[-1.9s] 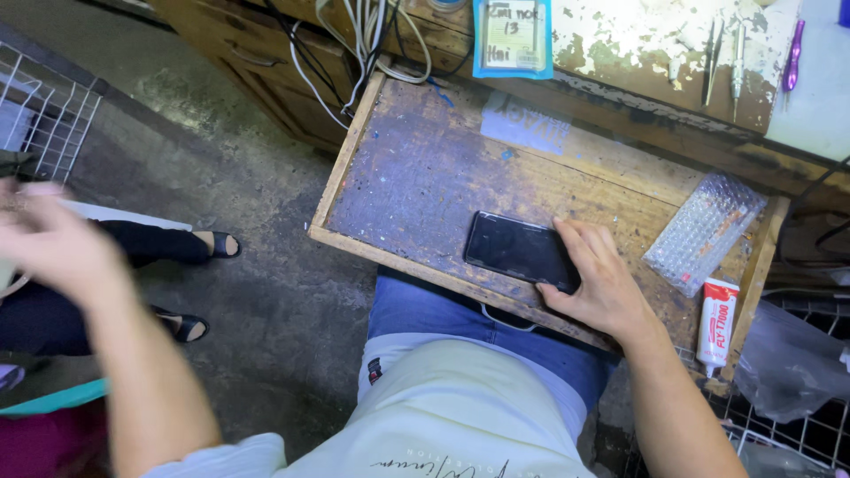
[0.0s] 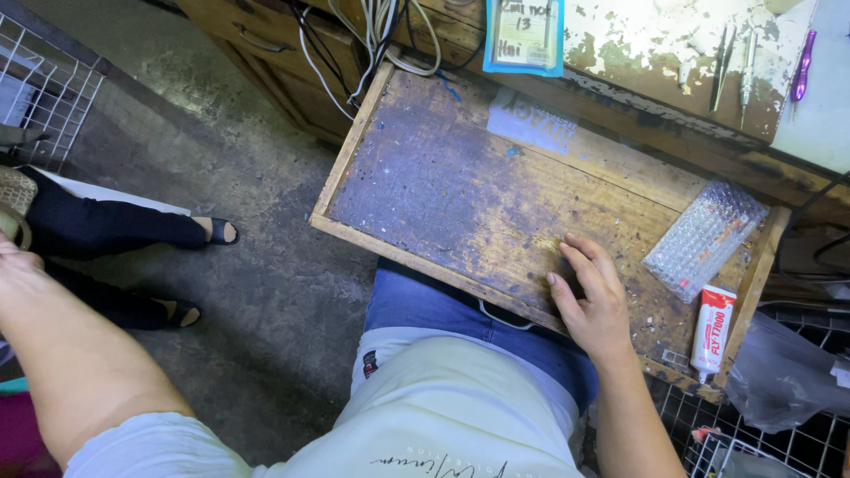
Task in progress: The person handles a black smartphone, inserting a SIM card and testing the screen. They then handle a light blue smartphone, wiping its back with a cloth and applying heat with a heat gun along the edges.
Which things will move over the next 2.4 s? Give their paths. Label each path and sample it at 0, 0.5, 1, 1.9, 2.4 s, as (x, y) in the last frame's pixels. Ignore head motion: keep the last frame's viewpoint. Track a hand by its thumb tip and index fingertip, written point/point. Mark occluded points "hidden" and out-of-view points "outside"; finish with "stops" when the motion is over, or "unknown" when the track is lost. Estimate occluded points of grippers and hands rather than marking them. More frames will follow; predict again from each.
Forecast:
bubble wrap pouch: (704, 240) (704, 240) (712, 229) (768, 217) (768, 217)
right hand: (552, 276)/(563, 246) (559, 276)/(570, 248) (642, 257)/(684, 234) (656, 249)/(686, 212) (589, 13)/outside

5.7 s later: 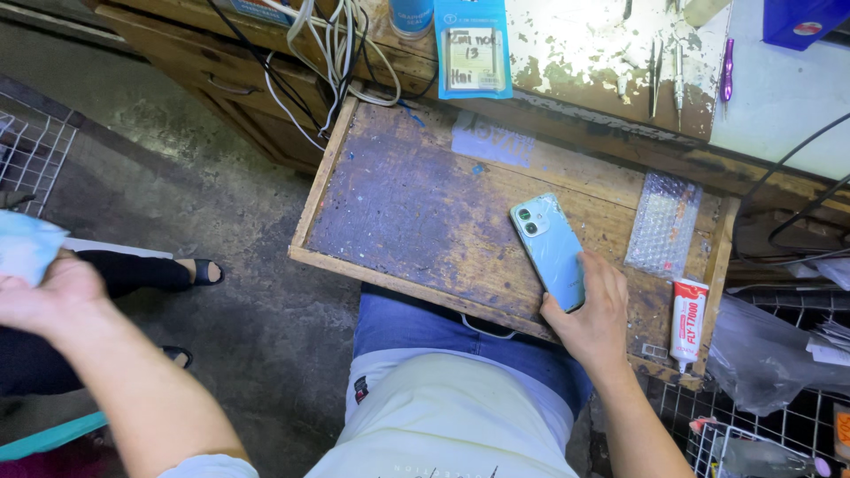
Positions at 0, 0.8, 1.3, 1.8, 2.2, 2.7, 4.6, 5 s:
folded blue and pink banknotes: (27, 244) (455, 160) (520, 75) outside (545, 116) (536, 180) hidden hidden
left hand: outside (441, 144)/(438, 135) (513, 37)/(487, 49) outside (524, 100)/(537, 89) (538, 172)/(532, 170) (557, 71)/(566, 23) (524, 278)/(579, 226)
right hand: (548, 298)/(581, 254) (544, 296)/(575, 252) (550, 296)/(581, 251) (549, 297)/(584, 253) (571, 248)/(598, 211) (523, 201)/(534, 167) (598, 259)/(612, 238) (559, 298)/(585, 238)

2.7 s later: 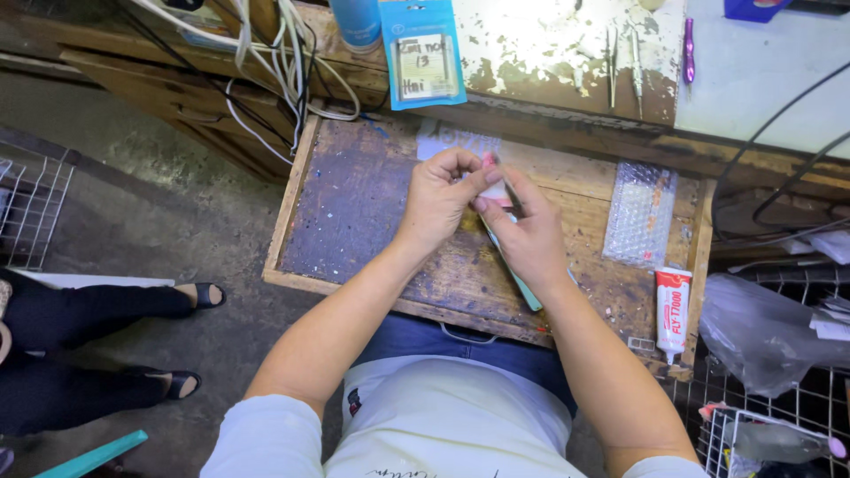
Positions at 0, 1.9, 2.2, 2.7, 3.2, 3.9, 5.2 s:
light blue smartphone: (515, 263) (515, 263) (523, 255) (473, 237) (464, 244) stops
left hand: (494, 174)/(490, 174) (498, 74)/(498, 27) (493, 281)/(540, 225) (461, 269)/(475, 207) (454, 279)/(460, 210) (426, 272)/(405, 225) (419, 267)/(397, 222)
right hand: (481, 205)/(489, 170) (566, 256)/(578, 233) (532, 298)/(550, 236) (738, 166)/(754, 145) unknown

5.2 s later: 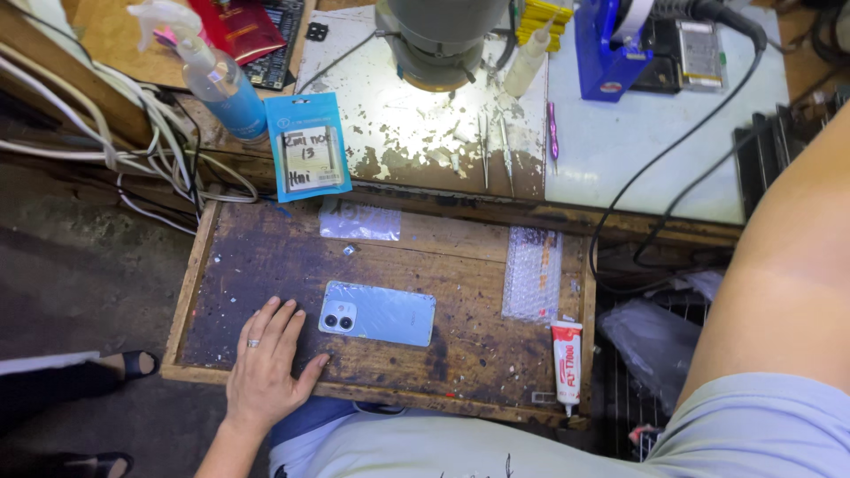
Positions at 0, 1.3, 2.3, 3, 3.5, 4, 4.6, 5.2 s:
light blue smartphone: (377, 313) (377, 313) (377, 313) (377, 313) (377, 313) (370, 315) (355, 325) (355, 325)
black heat gun: hidden (554, 398) (469, 401) (508, 435) (529, 420) (451, 356) (373, 305) (469, 328)
left hand: (322, 355)/(296, 313) outside/(608, 416) (523, 456)/(532, 401) (534, 471)/(543, 434) (364, 369)/(362, 319) (345, 354)/(339, 287) (297, 340)/(279, 285) (320, 354)/(308, 286)
right hand: (826, 101)/(797, 104) (601, 469)/(658, 476) unknown

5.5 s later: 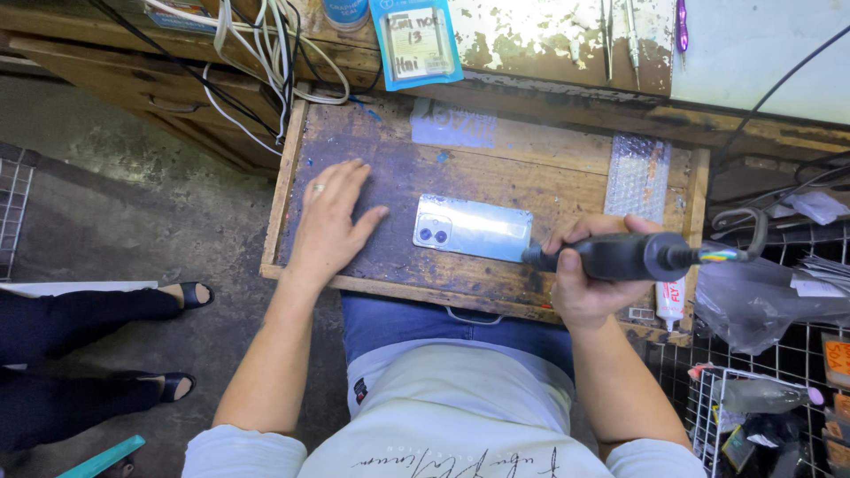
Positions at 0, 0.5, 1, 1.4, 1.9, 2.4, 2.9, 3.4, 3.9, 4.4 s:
black heat gun: (614, 256) (516, 244) (632, 234) (555, 184) (477, 168) (461, 191) (463, 238) (509, 238) (591, 256) (621, 213)
left hand: (386, 214)/(367, 169) (369, 218)/(350, 181) stops
right hand: (565, 252)/(631, 226) (477, 250)/(535, 208) (586, 227)/(657, 207) (513, 178)/(581, 152) (438, 172)/(493, 138) (417, 198)/(468, 151) (420, 249)/(465, 198) (461, 246)/(514, 203) (538, 253)/(599, 221) (575, 201)/(652, 182)

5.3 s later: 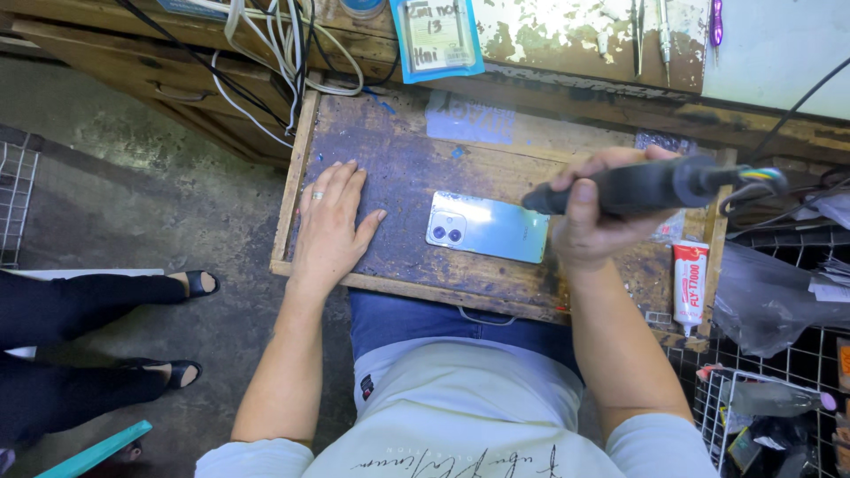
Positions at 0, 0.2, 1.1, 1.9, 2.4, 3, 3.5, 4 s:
black heat gun: (631, 189) (663, 202) (632, 241) (632, 206) (720, 258) (784, 314) (687, 269) (624, 187)
right hand: (580, 182)/(652, 160) (615, 189)/(696, 171) (585, 223)/(661, 208) (583, 188)/(664, 173) (677, 253)/(752, 224) (719, 298)/(804, 274) (635, 255)/(717, 238) (577, 178)/(657, 156)

